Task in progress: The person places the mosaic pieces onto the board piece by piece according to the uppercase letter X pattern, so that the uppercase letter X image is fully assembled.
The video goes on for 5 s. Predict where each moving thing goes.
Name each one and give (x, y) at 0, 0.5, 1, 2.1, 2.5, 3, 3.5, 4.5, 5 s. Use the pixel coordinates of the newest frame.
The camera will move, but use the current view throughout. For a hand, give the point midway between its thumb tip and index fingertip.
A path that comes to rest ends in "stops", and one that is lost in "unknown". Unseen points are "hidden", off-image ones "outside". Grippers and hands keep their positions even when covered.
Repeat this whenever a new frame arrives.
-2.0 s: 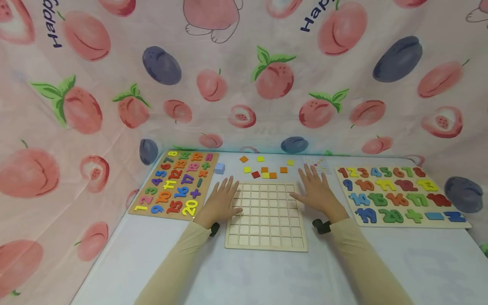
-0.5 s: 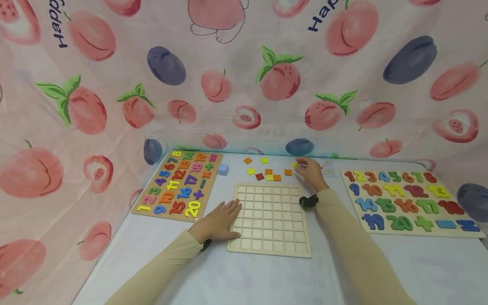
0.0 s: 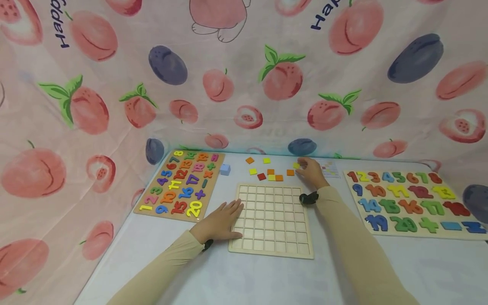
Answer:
yellow square tile: (297, 166) (293, 167) (292, 167) (289, 169) (289, 169) (288, 167) (279, 166) (253, 191) (251, 194)
right hand: (298, 165) (297, 165) (294, 166) (292, 169) (291, 170) (290, 168) (281, 168) (256, 192) (253, 196)

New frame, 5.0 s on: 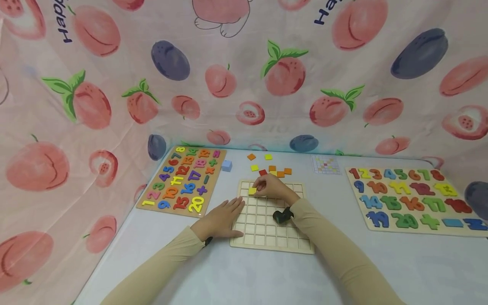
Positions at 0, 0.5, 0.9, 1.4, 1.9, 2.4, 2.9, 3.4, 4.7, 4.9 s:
right hand: (255, 192) (255, 193) (254, 193) (255, 192) (263, 184) (277, 177) stops

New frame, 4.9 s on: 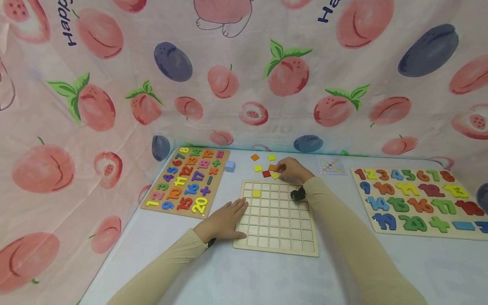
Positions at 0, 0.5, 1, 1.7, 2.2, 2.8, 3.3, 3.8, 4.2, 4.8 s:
yellow square tile: (275, 175) (275, 175) (276, 175) (276, 175) (277, 175) (272, 177) (268, 190) (266, 199) stops
right hand: (278, 175) (276, 176) (278, 176) (279, 176) (279, 176) (274, 179) (270, 191) (268, 200) stops

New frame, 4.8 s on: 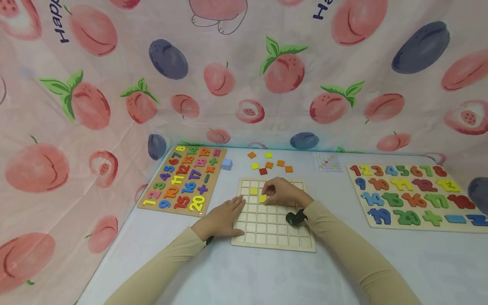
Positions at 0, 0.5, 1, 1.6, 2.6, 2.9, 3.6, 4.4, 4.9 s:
red square tile: (263, 171) (263, 171) (263, 171) (263, 171) (263, 172) (267, 173) (278, 175) (277, 176) (273, 174)
right hand: (265, 200) (265, 200) (265, 197) (268, 175) (266, 172) (269, 172) (281, 174) (280, 175) (276, 175)

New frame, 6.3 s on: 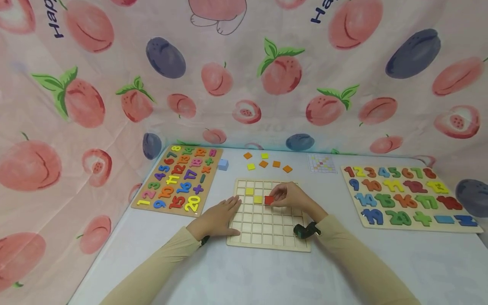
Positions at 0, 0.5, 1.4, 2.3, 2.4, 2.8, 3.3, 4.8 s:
right hand: (271, 201) (271, 208) (271, 209) (286, 179) (287, 174) (288, 163) (289, 166) (288, 171)

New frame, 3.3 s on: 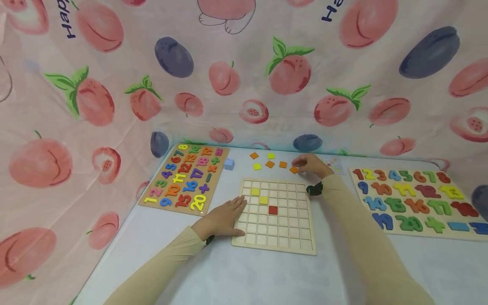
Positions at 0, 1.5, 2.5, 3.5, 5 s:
orange square tile: (294, 169) (293, 171) (288, 176) (283, 200) (283, 202)
right hand: (296, 167) (295, 172) (290, 179) (285, 202) (287, 194)

